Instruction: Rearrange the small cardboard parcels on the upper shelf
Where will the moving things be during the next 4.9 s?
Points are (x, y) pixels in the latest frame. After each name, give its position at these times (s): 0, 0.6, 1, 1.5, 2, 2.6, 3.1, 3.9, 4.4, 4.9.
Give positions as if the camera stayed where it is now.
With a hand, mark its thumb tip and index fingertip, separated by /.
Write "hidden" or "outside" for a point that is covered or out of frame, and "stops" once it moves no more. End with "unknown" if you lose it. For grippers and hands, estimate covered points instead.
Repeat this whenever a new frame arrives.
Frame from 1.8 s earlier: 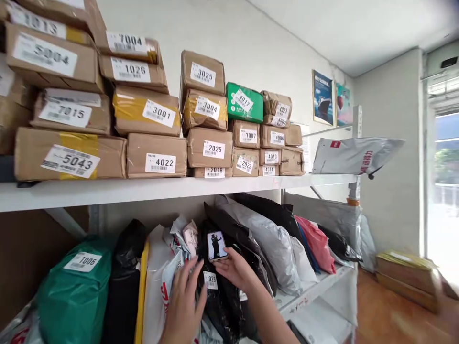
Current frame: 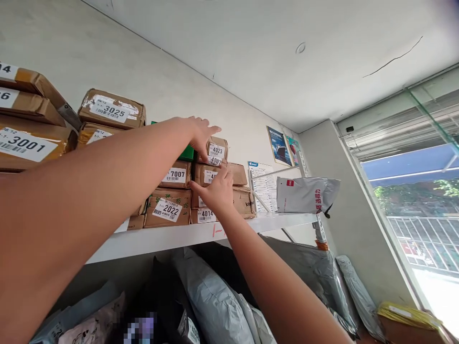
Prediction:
cardboard box labeled 4006: (207, 175) (209, 175) (215, 172) (219, 169) (272, 173) (277, 177) (267, 202) (284, 207) stops
flat cardboard box labeled 4007: (213, 161) (210, 160) (207, 158) (206, 156) (212, 169) (216, 181) (217, 184) (218, 184) (229, 187) (224, 186)
small cardboard box labeled 4010: (205, 199) (205, 199) (205, 199) (205, 199) (205, 199) (205, 199) (205, 199) (205, 199) (219, 201) (217, 197)
cardboard box with black lettering: (244, 203) (244, 203) (244, 203) (244, 203) (244, 203) (244, 203) (244, 203) (235, 200) (245, 201) (254, 202)
small plain cardboard box: (237, 174) (237, 174) (237, 174) (237, 174) (237, 174) (237, 174) (237, 174) (237, 174) (246, 176) (250, 176)
left hand: (205, 161)/(219, 128) (197, 163)/(216, 136) (194, 165)/(219, 140) (199, 165)/(219, 137) (210, 160)/(217, 140) (210, 184)/(209, 173) (220, 190)/(212, 180) (223, 190)/(213, 181) (230, 203)/(225, 184) (220, 208)/(218, 184)
right hand: (193, 181)/(220, 165) (196, 180)/(221, 163) (204, 175)/(228, 160) (220, 165)/(236, 155) (302, 175)/(295, 173) (305, 195)/(290, 188) (263, 205)/(275, 194) (224, 207)/(248, 190) (237, 207)/(259, 190) (191, 214)/(218, 204)

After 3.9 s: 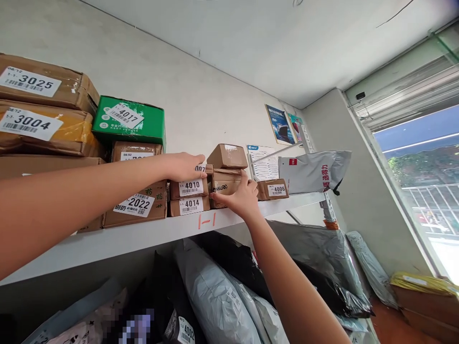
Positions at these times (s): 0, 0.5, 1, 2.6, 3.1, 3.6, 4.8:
flat cardboard box labeled 4007: (203, 169) (215, 171) (207, 172) (196, 168) stops
small cardboard box labeled 4010: (189, 187) (202, 188) (200, 184) (220, 186) (224, 186) (224, 185) (190, 187)
small cardboard box labeled 4014: (190, 205) (190, 205) (189, 206) (218, 202) (222, 201) (223, 201) (188, 205)
cardboard box with black lettering: (227, 186) (239, 186) (251, 186) stops
small plain cardboard box: (228, 157) (240, 158) (246, 159) stops
left hand: (207, 175)/(198, 167) (217, 189)/(212, 168) (206, 196)/(204, 170) (198, 155)/(195, 151) unknown
right hand: (213, 195)/(241, 173) (229, 193)/(254, 172) (171, 207)/(202, 192) (215, 201)/(234, 184) (219, 200)/(236, 187) (220, 199)/(237, 188) (182, 206)/(210, 178)

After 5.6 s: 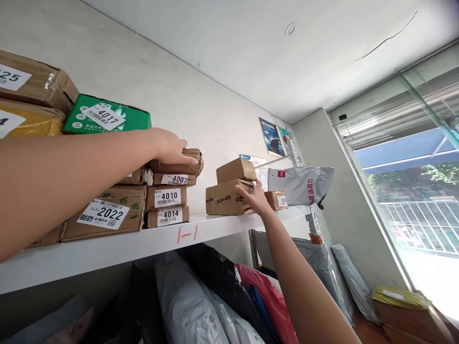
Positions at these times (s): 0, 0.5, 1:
cardboard box with black lettering: (225, 198) (220, 198) (205, 199)
small plain cardboard box: (233, 170) (228, 169) (214, 167)

